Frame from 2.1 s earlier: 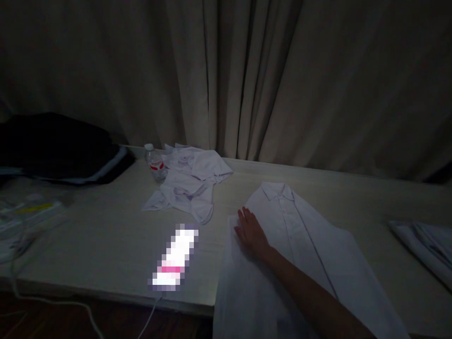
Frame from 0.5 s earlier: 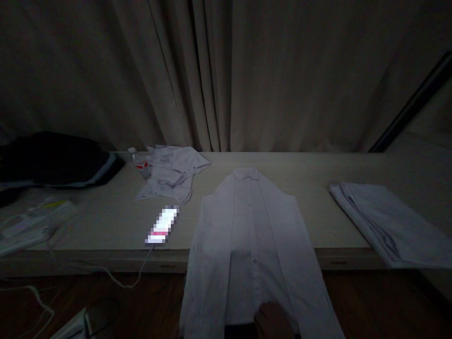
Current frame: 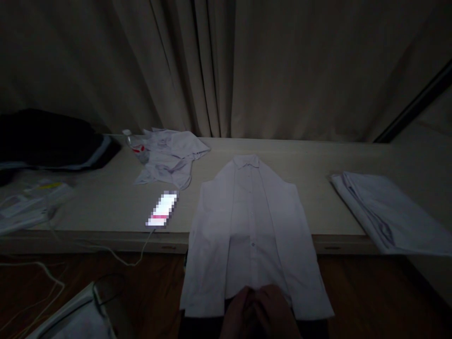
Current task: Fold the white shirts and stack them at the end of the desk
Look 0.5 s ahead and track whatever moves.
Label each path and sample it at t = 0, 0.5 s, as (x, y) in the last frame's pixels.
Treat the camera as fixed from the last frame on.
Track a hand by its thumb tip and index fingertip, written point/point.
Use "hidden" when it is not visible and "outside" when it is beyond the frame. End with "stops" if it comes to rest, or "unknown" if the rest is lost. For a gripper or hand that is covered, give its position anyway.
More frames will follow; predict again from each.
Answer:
right hand: (259, 303)/(255, 302) (266, 300)/(256, 286)

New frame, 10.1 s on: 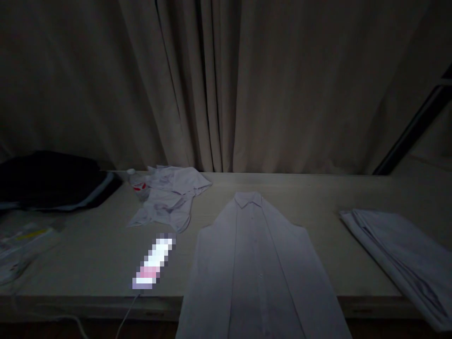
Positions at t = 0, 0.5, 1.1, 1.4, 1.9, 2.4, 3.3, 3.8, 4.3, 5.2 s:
white collared button-up shirt: (259, 279) (259, 279) (259, 279) (259, 279) (259, 279) (259, 279) (255, 259) (255, 257) stops

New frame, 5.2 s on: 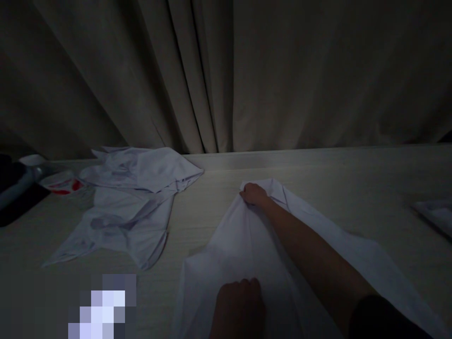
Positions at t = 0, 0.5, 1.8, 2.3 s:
left hand: (251, 298)/(255, 300) (253, 295)/(255, 303) (212, 299)/(197, 262) (212, 298)/(196, 263)
right hand: (241, 192)/(244, 193) (241, 192)/(243, 193) (226, 209)/(232, 192) (210, 248)/(208, 225)

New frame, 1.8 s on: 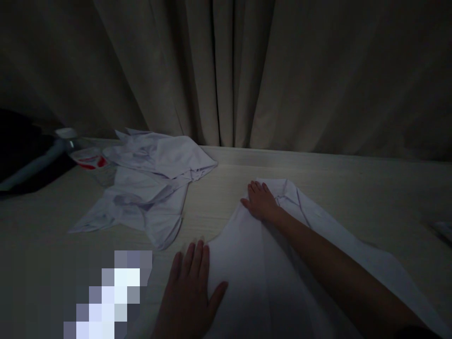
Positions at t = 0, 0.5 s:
right hand: (240, 202)/(246, 187) (223, 237)/(222, 215)

